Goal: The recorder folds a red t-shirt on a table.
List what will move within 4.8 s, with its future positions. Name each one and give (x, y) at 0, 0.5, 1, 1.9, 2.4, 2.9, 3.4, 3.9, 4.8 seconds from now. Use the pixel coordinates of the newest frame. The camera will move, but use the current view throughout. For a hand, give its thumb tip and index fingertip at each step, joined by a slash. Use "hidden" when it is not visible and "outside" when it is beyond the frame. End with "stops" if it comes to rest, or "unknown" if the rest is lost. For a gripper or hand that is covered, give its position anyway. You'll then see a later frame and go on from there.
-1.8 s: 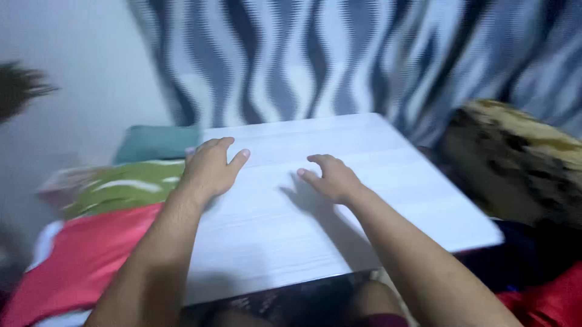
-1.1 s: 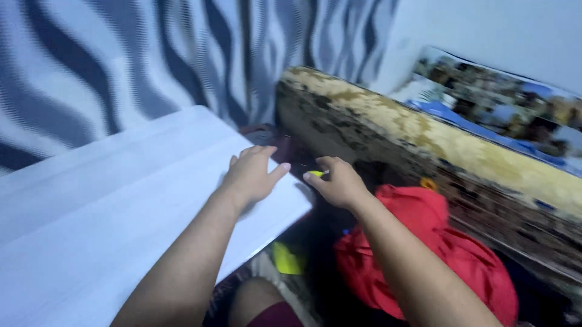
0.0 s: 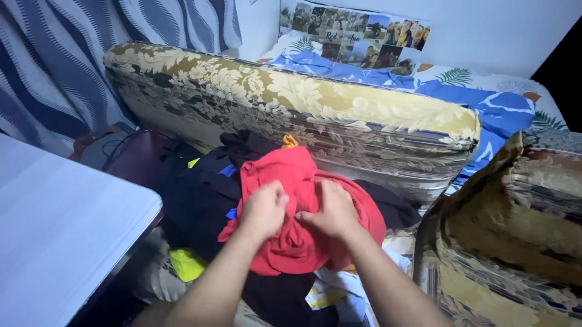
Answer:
red t-shirt with white lettering: (298, 211) (280, 208) (293, 194) (258, 188) (241, 190) (220, 187) (218, 162) (142, 148) outside
orange garment: (289, 142) (289, 142) (289, 142) (311, 180) (314, 188) (304, 192) (253, 209) stops
left hand: (286, 197)/(280, 197) (211, 140)/(220, 140) (295, 196)/(285, 186) (215, 150)/(230, 144) (183, 145)/(200, 140) (145, 130)/(168, 122) (144, 131)/(162, 120) (136, 146)/(135, 122) outside
right hand: (299, 217)/(316, 181) (316, 194)/(324, 182) (287, 150)/(302, 149) (315, 164)/(326, 149) (347, 170)/(353, 170) (318, 178)/(318, 163) (255, 158)/(247, 158) (169, 134)/(155, 97) outside/(2, 180)

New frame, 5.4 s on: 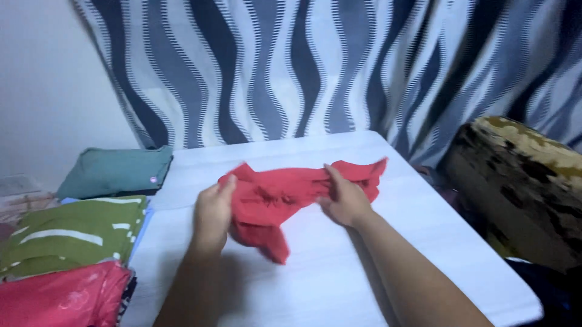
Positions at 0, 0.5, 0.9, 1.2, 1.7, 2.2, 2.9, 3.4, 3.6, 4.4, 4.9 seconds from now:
red t-shirt with white lettering: (286, 195) (276, 180) (271, 191) (263, 189) (266, 192) (263, 190) (254, 200) (271, 196) (265, 201) (288, 212) (271, 219)
left hand: (237, 182)/(229, 186) (286, 213)/(266, 180) (208, 194)/(202, 189) (283, 194)/(276, 184) (229, 186)/(241, 179) (298, 219)/(288, 200) (239, 192)/(203, 181) (207, 194)/(215, 185) (165, 206)/(152, 192) (249, 200)/(253, 183) (199, 207)/(182, 178)
right hand: (318, 200)/(328, 165) (303, 218)/(299, 174) (330, 172)/(331, 177) (287, 221)/(275, 202) (281, 235)/(288, 233) (294, 195)/(286, 196) (287, 209)/(301, 188) (334, 185)/(335, 167) (353, 170)/(369, 153) (319, 170)/(313, 178) (343, 171)/(350, 162)

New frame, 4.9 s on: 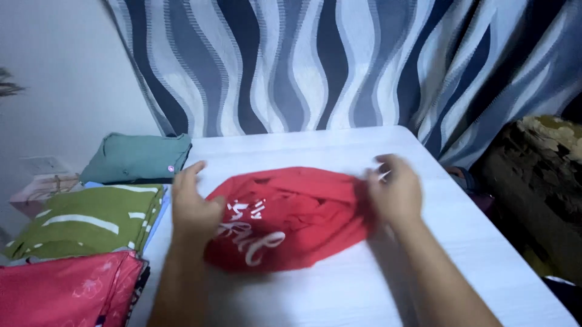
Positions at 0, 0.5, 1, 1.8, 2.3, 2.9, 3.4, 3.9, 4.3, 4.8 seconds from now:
red t-shirt with white lettering: (289, 218) (304, 222) (290, 210) (297, 210) (315, 177) (298, 196) (296, 196) (273, 195) (279, 189) (286, 192)
left hand: (214, 200)/(198, 169) (279, 188)/(281, 195) (190, 190)/(179, 193) (289, 204)/(279, 202) (212, 181)/(203, 165) (296, 244)/(290, 206) (236, 175)/(234, 169) (302, 201)/(294, 191) (296, 191)/(298, 177) (291, 204)/(297, 209)
right hand: (371, 171)/(378, 161) (318, 207)/(313, 171) (368, 169)/(374, 160) (366, 157)/(354, 152) (403, 149)/(419, 119) (352, 178)/(380, 158) (370, 159)/(341, 163) (319, 219)/(287, 180) (309, 202)/(302, 185) (315, 189)/(309, 170)

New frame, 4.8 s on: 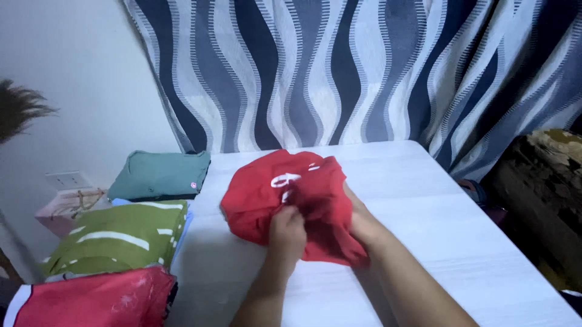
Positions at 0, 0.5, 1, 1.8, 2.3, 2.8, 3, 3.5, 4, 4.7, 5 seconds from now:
red t-shirt with white lettering: (293, 202) (290, 205) (304, 216) (306, 201) (302, 202) (283, 222) (290, 201) (302, 210) (292, 218) (298, 213) (315, 210)
left hand: (298, 214)/(303, 220) (279, 202)/(287, 186) (269, 201)/(278, 172) (277, 233)/(269, 215) (270, 156)/(265, 142) (259, 204)/(237, 188) (268, 170)/(284, 152) (287, 178)/(294, 171) (301, 182)/(309, 168) (270, 174)/(289, 169) (273, 178)/(286, 178)
right hand: (321, 199)/(315, 181) (305, 213)/(298, 197) (329, 196)/(319, 182) (355, 157)/(334, 174) (336, 164)/(324, 130) (290, 213)/(250, 176) (291, 185)/(279, 153) (301, 170)/(299, 160) (285, 213)/(278, 199) (301, 206)/(296, 183) (334, 181)/(331, 168)

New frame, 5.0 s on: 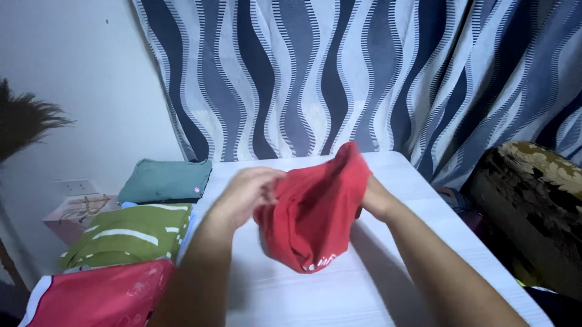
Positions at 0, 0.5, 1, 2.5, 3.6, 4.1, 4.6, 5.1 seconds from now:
red t-shirt with white lettering: (314, 211) (292, 208) (312, 200) (285, 203) (293, 216) (293, 207) (299, 223) (308, 209)
left hand: (274, 181)/(286, 181) (305, 181)/(320, 182) (250, 168)/(258, 162) (305, 248)/(297, 218) (249, 211)/(245, 196) (293, 205)/(293, 198) (276, 181)/(287, 169) (236, 165)/(237, 162)
right hand: (331, 182)/(328, 171) (286, 223)/(280, 206) (349, 192)/(344, 173) (312, 243)/(313, 204) (324, 198)/(327, 180) (303, 205)/(308, 183) (347, 171)/(344, 175) (376, 161)/(371, 146)

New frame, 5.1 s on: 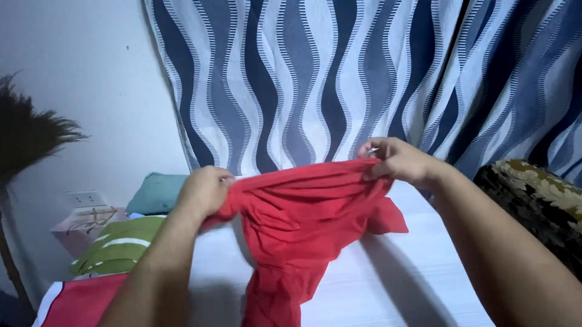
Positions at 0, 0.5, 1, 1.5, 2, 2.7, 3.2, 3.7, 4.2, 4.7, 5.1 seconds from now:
red t-shirt with white lettering: (300, 223) (318, 237) (314, 231) (300, 205) (300, 207) (299, 211) (293, 233) (309, 231) (284, 216) (280, 203) (300, 218)
left hand: (231, 181)/(232, 178) (307, 207)/(297, 178) (264, 211)/(268, 200) (191, 169)/(202, 160) (195, 159)/(201, 163) (199, 170)/(207, 174) (271, 254)/(254, 216) (256, 208)/(248, 182) (308, 254)/(295, 242) (196, 194)/(196, 190) (221, 241)/(228, 228)
right hand: (363, 176)/(358, 162) (332, 183)/(324, 168) (382, 156)/(380, 151) (420, 140)/(405, 145) (410, 128)/(407, 137) (421, 140)/(409, 145) (361, 215)/(359, 176) (341, 250)/(347, 249) (328, 209)/(330, 222) (416, 142)/(409, 152) (396, 206)/(404, 202)

